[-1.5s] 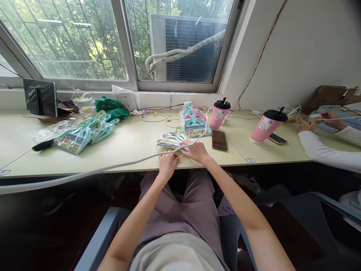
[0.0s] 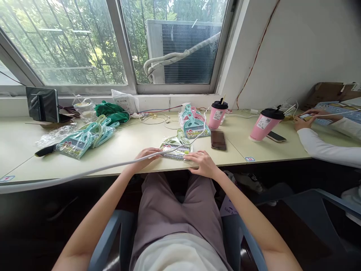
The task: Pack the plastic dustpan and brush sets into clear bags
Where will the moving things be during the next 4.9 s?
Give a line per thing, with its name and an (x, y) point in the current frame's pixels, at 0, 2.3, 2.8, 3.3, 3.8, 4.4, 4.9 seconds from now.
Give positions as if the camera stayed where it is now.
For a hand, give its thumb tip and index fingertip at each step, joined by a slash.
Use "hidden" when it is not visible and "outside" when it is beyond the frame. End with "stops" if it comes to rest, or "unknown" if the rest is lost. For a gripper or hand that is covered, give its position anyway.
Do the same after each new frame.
green dustpan and brush set in clear bag: (176, 148) (180, 129) (173, 128) (177, 128) (177, 135) stops
left hand: (159, 156)/(162, 156) (168, 125)/(174, 117) (167, 136)/(163, 120) (167, 136)/(164, 128) (169, 140)/(166, 129) (162, 135)/(157, 126) (164, 140)/(164, 133)

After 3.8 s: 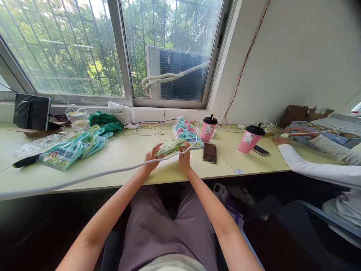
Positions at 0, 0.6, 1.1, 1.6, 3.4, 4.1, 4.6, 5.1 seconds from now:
green dustpan and brush set in clear bag: (171, 148) (168, 148) (170, 149) (167, 152) (182, 127) (186, 137) (186, 138) (186, 129)
stack of bagged pink and teal dustpan sets: (188, 132) (188, 132) (188, 132) (188, 132) (188, 132) (188, 132) (179, 131) (178, 127)
left hand: (163, 152)/(160, 142) (156, 147)/(152, 139) (158, 153)/(158, 146) (157, 160)/(157, 152) (145, 143)/(147, 142) (150, 146)/(151, 146) stops
right hand: (180, 147)/(180, 139) (176, 147)/(183, 138) (181, 146)/(182, 139) (176, 149)/(178, 140) (192, 124)/(199, 121) (181, 146)/(181, 138) (190, 148)/(184, 145) (186, 140)/(183, 135)

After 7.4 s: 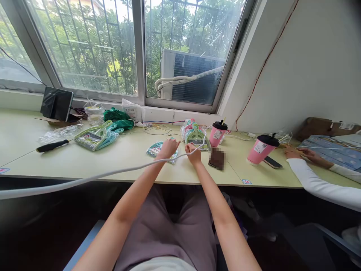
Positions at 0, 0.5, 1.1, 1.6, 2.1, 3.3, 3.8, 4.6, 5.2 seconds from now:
teal dustpan: (161, 151) (162, 149) (168, 151) (168, 150) (168, 150) (159, 146) (155, 146) (159, 147) (160, 148)
teal hand brush: (160, 151) (162, 149) (169, 151) (169, 150) (168, 150) (160, 147) (156, 147) (159, 148) (160, 148)
colorful label card: (155, 151) (161, 152) (163, 154) (161, 155) (163, 155) (158, 152) (155, 150) (156, 151) (156, 152)
clear plastic bag: (162, 151) (162, 149) (169, 150) (169, 149) (169, 149) (160, 146) (156, 145) (159, 147) (161, 147)
left hand: (179, 143)/(176, 146) (155, 144)/(156, 147) (160, 151)/(161, 151) (157, 151)/(159, 151) (159, 150)/(159, 151) (148, 147)/(152, 147) (143, 146)/(144, 143) (150, 145)/(150, 146) (153, 145)/(151, 147)
right hand: (184, 147)/(184, 149) (169, 152)/(168, 150) (163, 154)/(161, 154) (163, 155)/(162, 155) (162, 155)/(161, 154) (167, 153)/(165, 150) (165, 152)/(163, 154) (163, 156)/(160, 155) (162, 156)/(157, 157)

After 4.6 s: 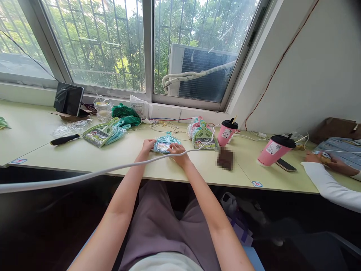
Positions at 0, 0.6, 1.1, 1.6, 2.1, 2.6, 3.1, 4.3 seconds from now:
teal dustpan: (166, 144) (168, 144) (168, 144) (168, 144) (171, 144) (171, 145) (169, 155) (176, 159)
teal hand brush: (166, 145) (168, 145) (168, 145) (168, 145) (171, 145) (171, 146) (169, 155) (178, 159)
colorful label card: (163, 148) (164, 149) (164, 148) (164, 148) (166, 147) (166, 147) (172, 158) (200, 159)
clear plastic bag: (167, 143) (169, 143) (169, 142) (169, 143) (171, 142) (170, 143) (161, 144) (136, 137)
right hand: (171, 152)/(168, 151) (170, 152)/(165, 153) (168, 153)/(165, 146) (169, 152)/(166, 148) (171, 150)/(166, 146) (172, 150)/(166, 148) (175, 164)/(170, 162) (206, 163)/(202, 162)

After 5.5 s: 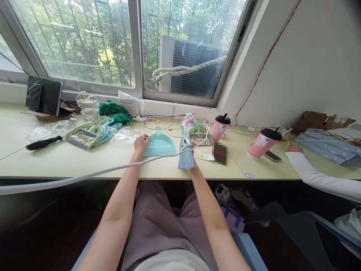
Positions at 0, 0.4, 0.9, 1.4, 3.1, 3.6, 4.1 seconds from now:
teal dustpan: (160, 145) (161, 148) (162, 148) (163, 142) (167, 147) (167, 146) (163, 145)
teal hand brush: (186, 151) (192, 162) (194, 162) (182, 149) (167, 147) (167, 146) (163, 145)
colorful label card: (206, 157) (206, 157) (206, 157) (206, 157) (206, 157) (206, 157) (195, 155)
left hand: (149, 139)/(150, 140) (151, 136)/(153, 140) (155, 141)/(155, 140) (158, 135)/(157, 135) (163, 136)/(163, 140) (164, 137)/(164, 140) (160, 136)/(159, 140)
right hand: (184, 137)/(180, 145) (194, 147)/(196, 151) (193, 154)/(195, 154) (186, 135)/(184, 136) unknown

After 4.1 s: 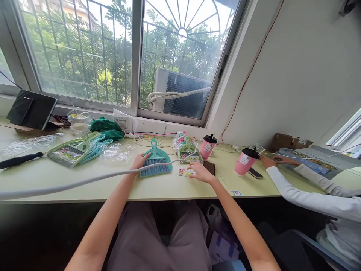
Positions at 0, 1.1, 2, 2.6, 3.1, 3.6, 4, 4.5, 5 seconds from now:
teal dustpan: (155, 162) (158, 164) (159, 151) (163, 152) (166, 155) (168, 173) (166, 165) (162, 172) (165, 162)
teal hand brush: (155, 163) (158, 163) (159, 151) (163, 152) (166, 155) (168, 172) (166, 165) (162, 171) (165, 161)
colorful label card: (186, 172) (158, 167) (161, 157) (167, 156) (171, 158) (173, 172) (171, 168) (168, 172) (169, 166)
clear plastic bag: (117, 153) (117, 153) (117, 153) (119, 153) (147, 153) (151, 153) (149, 144) (145, 142) (150, 133)
right hand: (189, 176)/(187, 170) (162, 168)/(161, 164) (168, 157)/(168, 157) (166, 157)/(168, 157) (168, 160)/(171, 159) (172, 174)/(173, 173) (168, 169)/(170, 167) (166, 174)/(167, 173) (166, 168)/(171, 167)

